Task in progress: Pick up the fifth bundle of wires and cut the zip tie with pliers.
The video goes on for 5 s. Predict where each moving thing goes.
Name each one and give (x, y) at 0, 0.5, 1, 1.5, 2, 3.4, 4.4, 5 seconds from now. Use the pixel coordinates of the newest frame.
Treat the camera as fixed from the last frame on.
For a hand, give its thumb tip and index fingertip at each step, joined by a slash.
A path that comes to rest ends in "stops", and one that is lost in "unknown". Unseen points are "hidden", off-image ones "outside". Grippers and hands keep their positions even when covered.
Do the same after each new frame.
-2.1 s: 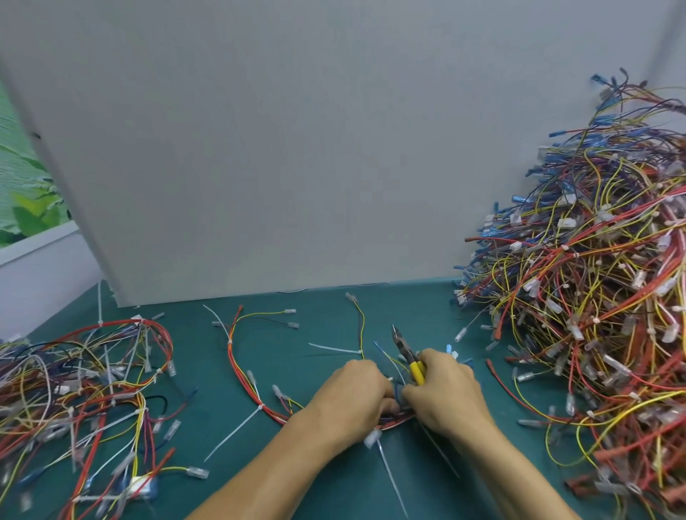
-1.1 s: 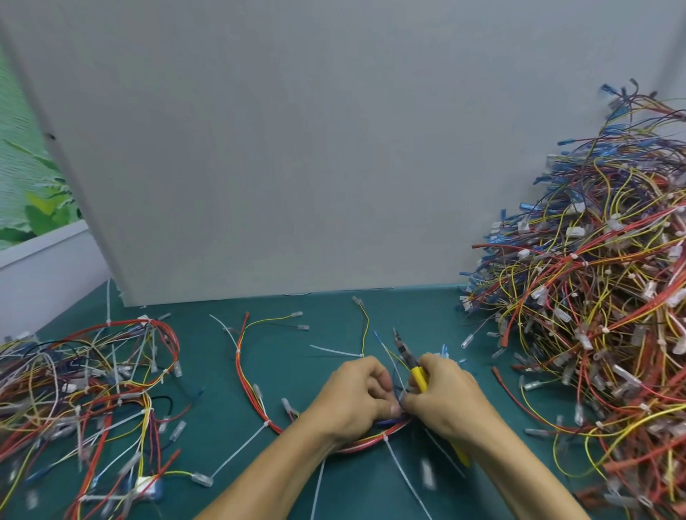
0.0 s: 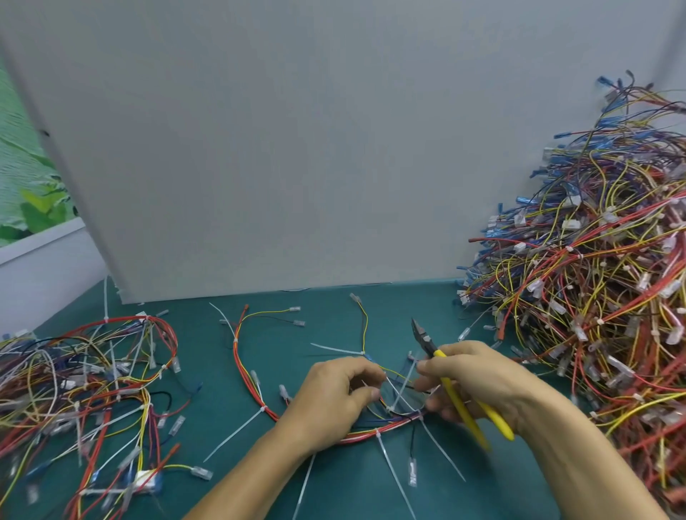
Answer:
yellow-handled cutting pliers: (452, 381) (471, 361) (443, 358) (425, 377) (453, 403) (468, 437) (466, 433) (451, 443)
red and multicolored wire bundle: (327, 433) (330, 433) (317, 430) (303, 441) (307, 442) (319, 444) (315, 445) (313, 444)
left hand: (376, 385)/(386, 375) (408, 472)/(409, 458) (409, 453)/(417, 440) (415, 429)/(412, 422) (411, 420)/(409, 422) (404, 408)/(402, 423) (393, 397)/(394, 409) (368, 397)/(371, 393)
right hand: (417, 368)/(419, 375) (436, 368)/(434, 345) (432, 384)/(416, 362) (416, 408)/(392, 377) (445, 421)/(421, 396) (477, 441)/(444, 412) (483, 441)/(477, 423) (450, 440)/(460, 429)

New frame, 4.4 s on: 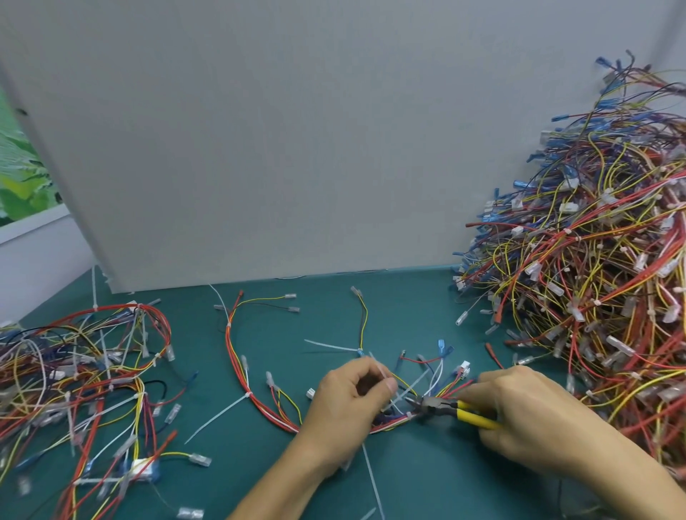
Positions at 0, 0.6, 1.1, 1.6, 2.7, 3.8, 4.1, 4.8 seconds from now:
yellow-handled cutting pliers: (465, 414) (451, 425) (452, 425) (451, 423) (422, 430) (382, 396) (392, 396) (395, 392)
bunch of white zip tie tails: hidden (353, 362) (382, 402) (379, 381) (363, 378) (338, 413) (349, 451) (355, 421)
left hand: (393, 380)/(394, 392) (368, 382)/(371, 377) (391, 402)/(386, 405) (374, 395)/(370, 403) (375, 392)/(371, 401) (343, 423)/(357, 425) (348, 434)/(385, 427) (370, 416)/(356, 428)
right hand: (482, 421)/(476, 404) (450, 422)/(459, 411) (458, 432)/(472, 425) (451, 423)/(470, 424) (426, 431)/(431, 425) (373, 414)/(396, 403) (412, 416)/(407, 407) (384, 416)/(399, 408)

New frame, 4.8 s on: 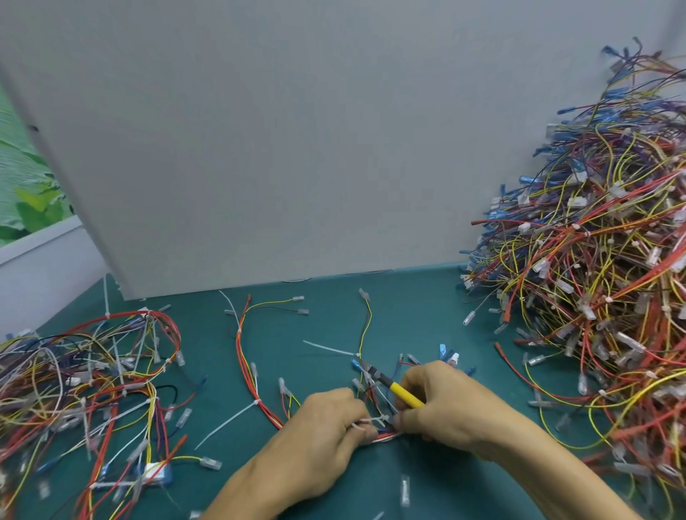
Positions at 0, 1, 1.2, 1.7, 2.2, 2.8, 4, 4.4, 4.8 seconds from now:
yellow-handled cutting pliers: (403, 393) (420, 414) (418, 414) (420, 415) (374, 422) (420, 393) (421, 413) (416, 413) (413, 413)
red and multicolored wire bundle: (326, 439) (310, 438) (310, 439) (308, 442) (306, 442) (354, 433) (357, 425) stops
bunch of white zip tie tails: (363, 423) (350, 392) (350, 393) (340, 380) (264, 336) (339, 450) (346, 387) stops
left hand: (378, 418)/(365, 430) (360, 393)/(347, 415) (359, 394)/(347, 416) (354, 387)/(344, 414) (279, 362)/(287, 360) (358, 439)/(376, 428) (358, 395)/(344, 410) stops
right hand: (392, 418)/(407, 410) (431, 401)/(414, 395) (435, 399)/(416, 397) (431, 403)/(426, 403) (369, 421)/(372, 411) (418, 400)/(416, 392) (435, 407)/(438, 403) (423, 410)/(429, 410) (423, 406)/(425, 405)

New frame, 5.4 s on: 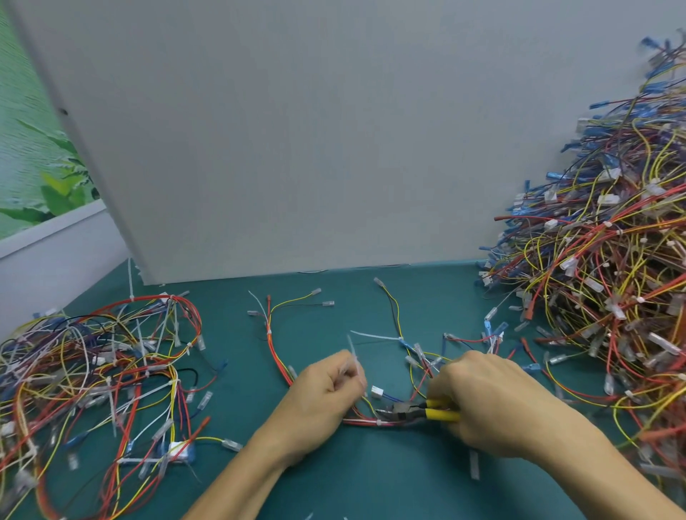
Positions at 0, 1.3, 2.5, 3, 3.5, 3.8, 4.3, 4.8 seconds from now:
yellow-handled cutting pliers: (435, 412) (439, 414) (424, 429) (421, 429) (420, 430) (394, 411) (381, 442) (411, 429)
red and multicolored wire bundle: (377, 420) (426, 434) (431, 440) (433, 440) (430, 442) (432, 442) (424, 443) (457, 486)
bunch of white zip tie tails: (353, 359) (336, 421) (352, 393) (352, 393) (346, 386) (268, 317) (291, 351) (314, 386)
left hand: (362, 379)/(356, 393) (361, 425)/(364, 415) (365, 408)/(357, 411) (365, 408)/(358, 410) (360, 402)/(354, 411) (279, 322)/(291, 347) (300, 357)/(302, 344) (324, 374)/(315, 390)
right hand: (437, 404)/(452, 399) (439, 438)/(444, 427) (417, 457)/(442, 419) (417, 448)/(442, 421) (412, 457)/(433, 423) (368, 431)/(387, 397) (379, 445)/(385, 436) (397, 449)/(413, 433)

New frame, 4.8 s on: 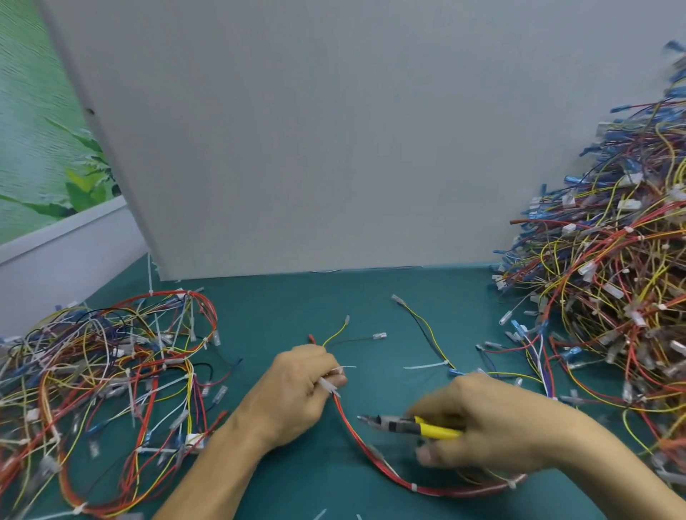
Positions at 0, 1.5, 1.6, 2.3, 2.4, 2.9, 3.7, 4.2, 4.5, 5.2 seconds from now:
yellow-handled cutting pliers: (427, 429) (383, 416) (383, 417) (379, 417) (380, 418) (382, 421) (450, 351) (411, 362) (411, 371) (445, 406)
red and multicolored wire bundle: (472, 488) (472, 493) (473, 494) (473, 494) (474, 495) (474, 497) (481, 493) (429, 484) (430, 486) (424, 489)
bunch of white zip tie tails: (329, 384) (320, 368) (321, 369) (321, 369) (322, 370) (324, 373) (331, 345) (373, 408) (381, 418) (366, 367)
left hand: (338, 372)/(330, 387) (341, 376)/(334, 390) (341, 375)/(333, 390) (343, 377)/(334, 388) (343, 378)/(334, 390) (342, 380)/(334, 394) (329, 345)/(343, 358) (377, 411)/(392, 385) (395, 399)/(396, 395) (378, 378)/(375, 394)
right hand: (412, 448)/(428, 434) (383, 429)/(415, 421) (384, 432)/(412, 421) (384, 434)/(412, 425) (384, 433)/(407, 427) (387, 436)/(419, 429) (450, 351)/(449, 341) (386, 380)/(398, 369) (398, 403)/(397, 383) (433, 411)/(457, 404)

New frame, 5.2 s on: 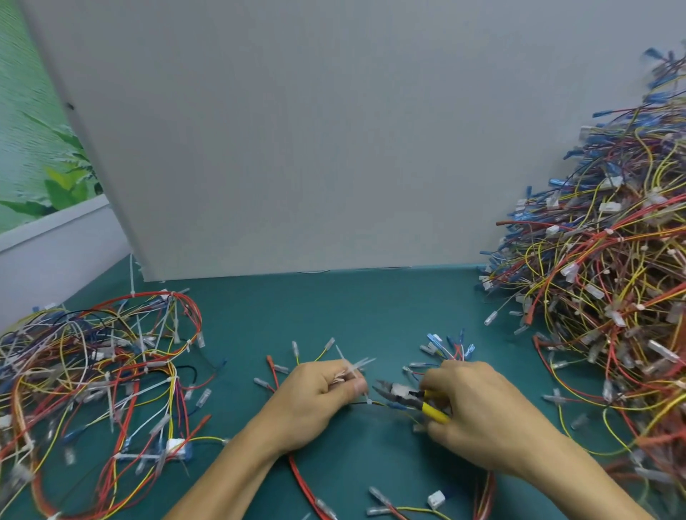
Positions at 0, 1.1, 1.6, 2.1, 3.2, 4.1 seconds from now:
yellow-handled cutting pliers: (431, 407) (424, 411) (423, 411) (464, 380) (452, 370) (462, 340)
red and multicolored wire bundle: (409, 491) (401, 490) (400, 488) (405, 481) (372, 410) (368, 374)
bunch of white zip tie tails: (353, 369) (352, 365) (351, 365) (340, 337) (376, 500) (376, 500)
left hand: (365, 379)/(361, 396) (365, 381)/(354, 395) (366, 382)/(354, 397) (345, 353)/(350, 376) (361, 403)/(318, 417) (308, 343)/(316, 346)
right hand: (420, 412)/(443, 405) (458, 461)/(449, 435) (457, 466)/(445, 435) (436, 382)/(469, 375) (448, 361)/(465, 355) (428, 327)/(431, 320)

